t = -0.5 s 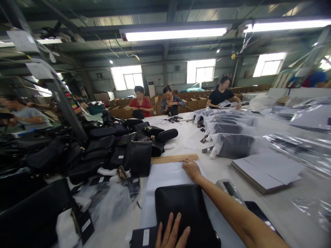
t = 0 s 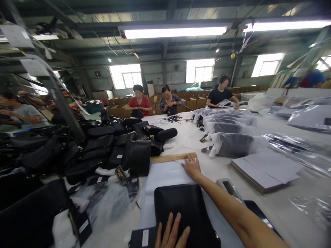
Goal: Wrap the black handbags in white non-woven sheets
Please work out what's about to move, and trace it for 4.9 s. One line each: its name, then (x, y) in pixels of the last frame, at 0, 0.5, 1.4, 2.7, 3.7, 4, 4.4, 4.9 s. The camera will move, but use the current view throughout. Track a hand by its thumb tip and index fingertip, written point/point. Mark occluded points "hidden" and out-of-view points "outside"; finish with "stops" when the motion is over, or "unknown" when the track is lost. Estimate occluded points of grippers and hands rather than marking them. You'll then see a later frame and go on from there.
white non-woven sheet: (173, 180) (173, 181) (181, 210) (184, 230) outside outside outside outside
right hand: (183, 163)/(184, 161) (184, 161)/(182, 160) (204, 200)/(198, 201) (227, 229)/(211, 221) outside outside outside outside

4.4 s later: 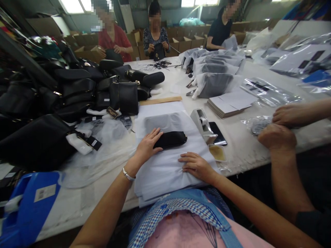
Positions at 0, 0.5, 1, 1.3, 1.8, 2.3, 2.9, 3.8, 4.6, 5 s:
white non-woven sheet: (167, 152) (167, 151) (166, 135) (168, 134) (167, 133) (164, 133) (165, 133) (166, 133) (170, 133) (169, 134)
left hand: (162, 148)/(164, 132) (162, 147)/(164, 132) (166, 129)/(163, 124) (167, 138)/(166, 124) (162, 133)/(163, 121) (164, 130)/(160, 118) (154, 126)/(157, 115) (154, 122)/(159, 115) (166, 132)/(166, 121) (165, 133)/(167, 121)
right hand: (183, 170)/(183, 170) (184, 158)/(183, 159) (171, 126)/(171, 127) (171, 125)/(170, 126) (171, 132)/(166, 131) (166, 121)/(166, 122) (166, 124)/(164, 120) (164, 120)/(165, 119) (214, 126)/(214, 127) (212, 128)/(209, 131)

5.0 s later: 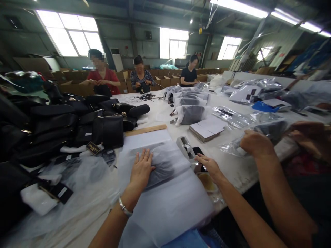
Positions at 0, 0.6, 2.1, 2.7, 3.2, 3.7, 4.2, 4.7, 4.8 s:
strip of clear tape: hidden (193, 162) (197, 164) (157, 148) (158, 147) hidden hidden hidden hidden
strip of clear tape: hidden hidden hidden hidden hidden hidden (197, 167) (205, 165) (203, 164)
right hand: (196, 156)/(194, 159) (195, 158)/(194, 159) (204, 159)/(196, 158) (159, 149)/(162, 148) (162, 140)/(164, 136) (195, 156)/(194, 159) (203, 165)/(201, 165) (209, 170)/(207, 169) (211, 168)/(207, 165)

